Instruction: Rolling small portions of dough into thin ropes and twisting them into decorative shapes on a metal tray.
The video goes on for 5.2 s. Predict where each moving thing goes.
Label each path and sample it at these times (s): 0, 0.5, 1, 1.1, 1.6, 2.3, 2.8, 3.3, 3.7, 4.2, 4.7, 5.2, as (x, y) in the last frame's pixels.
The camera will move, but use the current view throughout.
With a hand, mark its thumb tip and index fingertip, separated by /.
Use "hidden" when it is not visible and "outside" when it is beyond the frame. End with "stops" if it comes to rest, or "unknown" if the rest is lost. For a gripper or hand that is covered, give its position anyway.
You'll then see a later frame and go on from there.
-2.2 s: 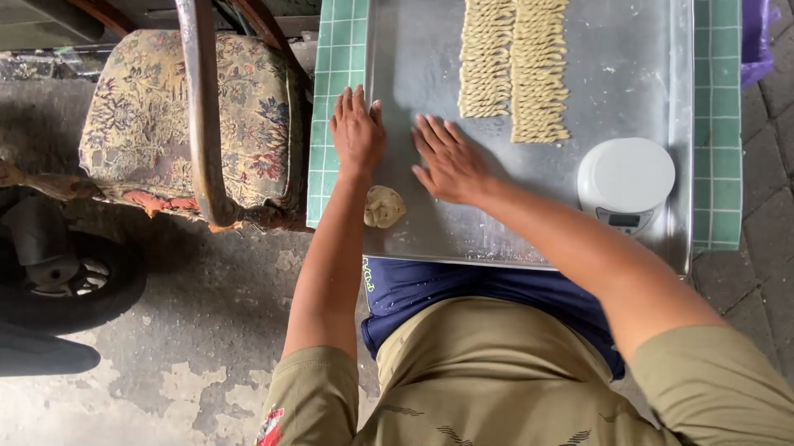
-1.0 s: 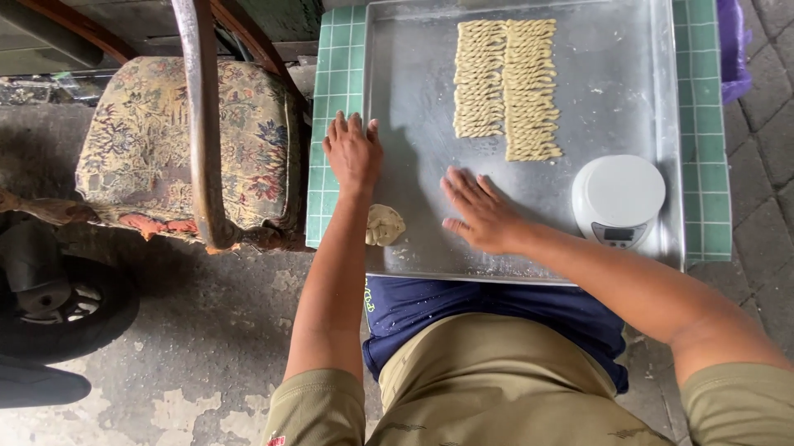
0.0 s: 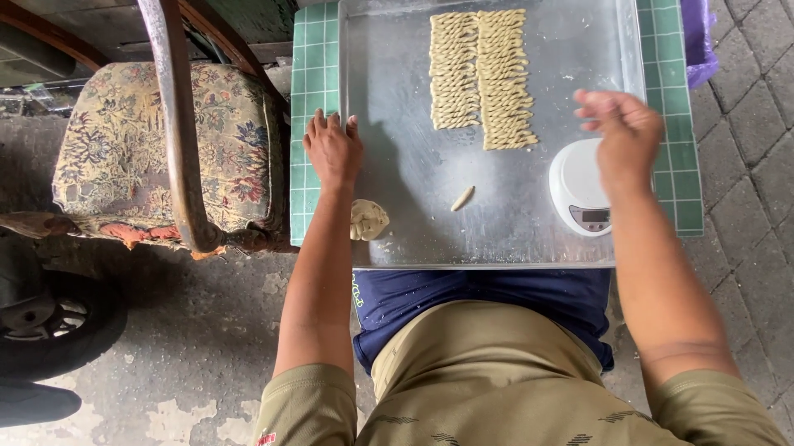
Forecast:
small dough piece: (463, 198) (463, 198) (454, 206) hidden hidden hidden (427, 189) (443, 189) (466, 199) (469, 197) stops
left hand: (353, 116)/(335, 115) (354, 116)/(336, 117) (354, 114)/(337, 114) (354, 114)/(336, 113) (354, 113)/(338, 111) (354, 112)/(337, 110) (357, 112)/(338, 100) (437, 202)/(436, 187) (455, 201)/(455, 196) (474, 224)/(473, 200) (480, 231)/(468, 195) (474, 230)/(466, 197)
right hand: (598, 94)/(586, 96) (727, 82)/(737, 69) (450, 214)/(440, 188) (428, 217)/(419, 182) (428, 230)/(428, 185) (424, 231)/(424, 186) (403, 148)/(390, 127) (445, 184)/(450, 179) (485, 200)/(481, 200) (485, 236)/(476, 202) (491, 232)/(478, 195) (488, 235)/(484, 200)

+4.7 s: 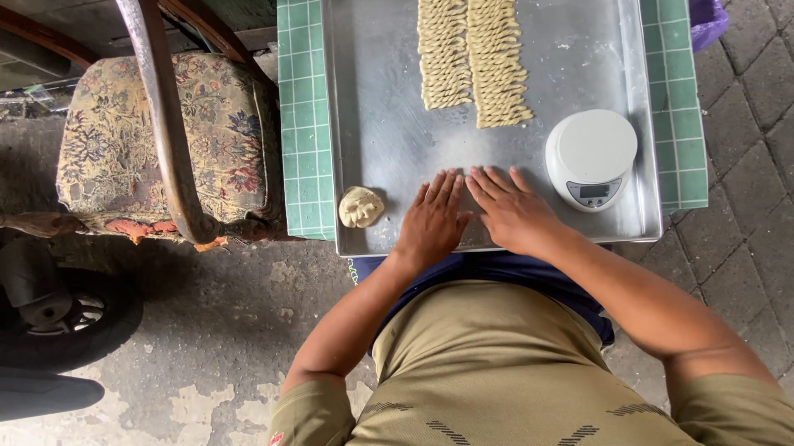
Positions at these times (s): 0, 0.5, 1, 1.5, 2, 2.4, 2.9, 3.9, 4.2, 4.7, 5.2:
small dough piece: (464, 178) (467, 182) (469, 182) (469, 182) (468, 181) (468, 181) (471, 186) (469, 189) (468, 190) (472, 190) (474, 192)
right hand: (483, 216)/(470, 180) (480, 220)/(475, 184) (485, 217)/(490, 180) (481, 213)/(467, 180) (488, 217)/(471, 182) (483, 217)/(476, 184) (484, 221)/(485, 189) (485, 217)/(470, 180) (486, 226)/(473, 191) (482, 220)/(479, 185) (476, 225)/(490, 186)

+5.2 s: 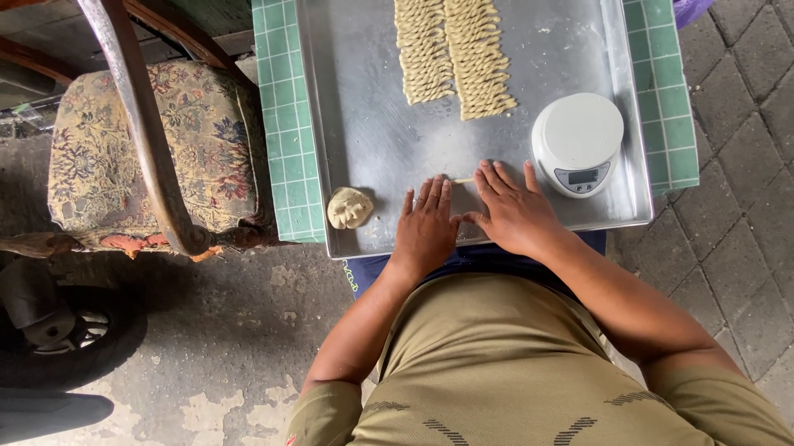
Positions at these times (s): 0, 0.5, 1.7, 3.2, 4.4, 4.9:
small dough piece: (463, 181) (465, 183) (464, 198) (480, 211) (471, 211) (471, 214)
left hand: (461, 218)/(447, 183) (460, 221)/(447, 184) (429, 209)/(426, 205) (472, 203)/(470, 200) (458, 215)/(457, 210) (456, 225)/(458, 217)
right hand: (466, 215)/(479, 174) (467, 222)/(483, 180) (506, 199)/(510, 197) (496, 221)/(498, 212) (487, 208)/(485, 204) (489, 216)/(487, 205)

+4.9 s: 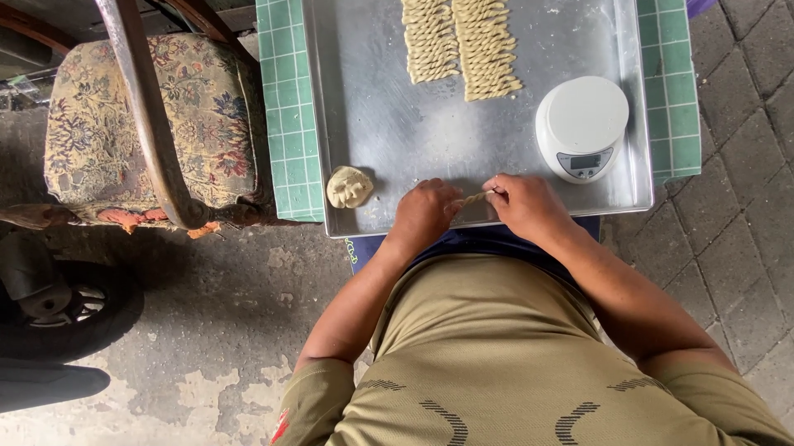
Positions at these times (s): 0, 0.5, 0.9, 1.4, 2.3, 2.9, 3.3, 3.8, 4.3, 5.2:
small dough piece: (471, 198) (471, 187) (468, 187) (470, 191) (470, 194) (436, 85) stops
round dough lump: (350, 187) (350, 187) (350, 187) (350, 187) (350, 187) (350, 187) (350, 187) (350, 187) (362, 186) (384, 190)
left hand: (455, 209)/(458, 200) (453, 194)/(453, 189) (451, 191)/(449, 189) (450, 198)/(449, 195) (450, 204)/(448, 199) (407, 87)/(414, 88) (406, 83)/(410, 92) (388, 146)/(380, 120) (375, 186)/(361, 166) (376, 156)/(380, 172)
right hand: (489, 200)/(488, 190) (487, 186)/(484, 181) (488, 186)/(489, 181) (488, 185)/(489, 181) (492, 186)/(491, 186) (461, 79)/(456, 81) (457, 76)/(454, 73) (468, 167)/(466, 159) (466, 229)/(469, 226) (467, 228)/(472, 228)

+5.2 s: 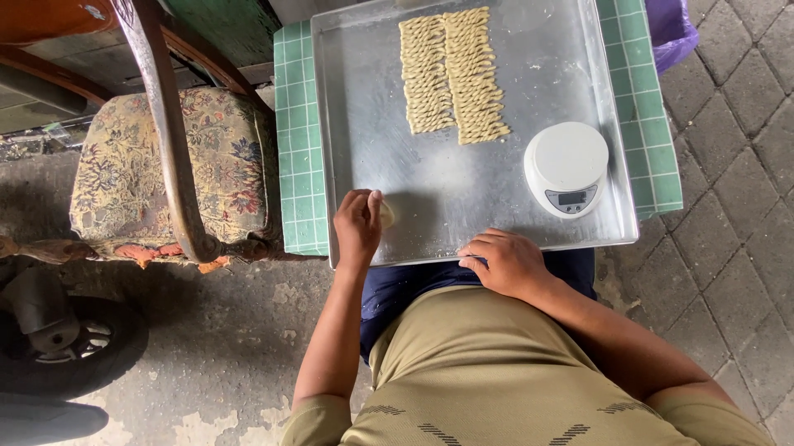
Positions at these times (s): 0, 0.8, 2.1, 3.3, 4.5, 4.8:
round dough lump: (378, 214) (385, 212) (386, 185) (382, 186) (386, 200) (389, 202)
left hand: (378, 191)/(381, 206) (390, 198)/(385, 212) (386, 159)/(379, 177) (382, 160)/(379, 185) (389, 206)/(383, 189) (411, 219)/(391, 183)

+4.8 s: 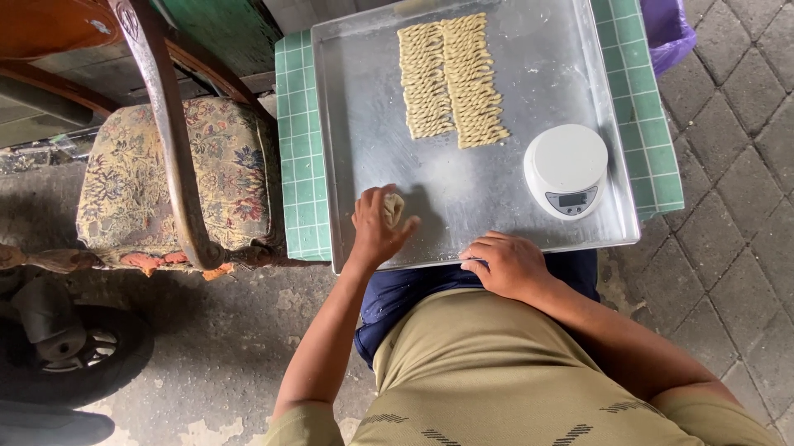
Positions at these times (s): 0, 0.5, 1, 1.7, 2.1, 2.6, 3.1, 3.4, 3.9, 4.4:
round dough lump: (391, 208) (379, 201) (374, 200) (392, 197) (374, 192) (371, 202) (384, 207) (383, 200) (383, 200) (364, 199)
left hand: (413, 224)/(393, 189) (389, 201)/(382, 190) (391, 201)/(375, 184) (399, 183)/(395, 195) (368, 166)/(373, 179) (387, 205)/(371, 185) (397, 203)/(388, 207) (383, 190)/(377, 197) (383, 186)/(377, 193) (384, 190)/(368, 189)

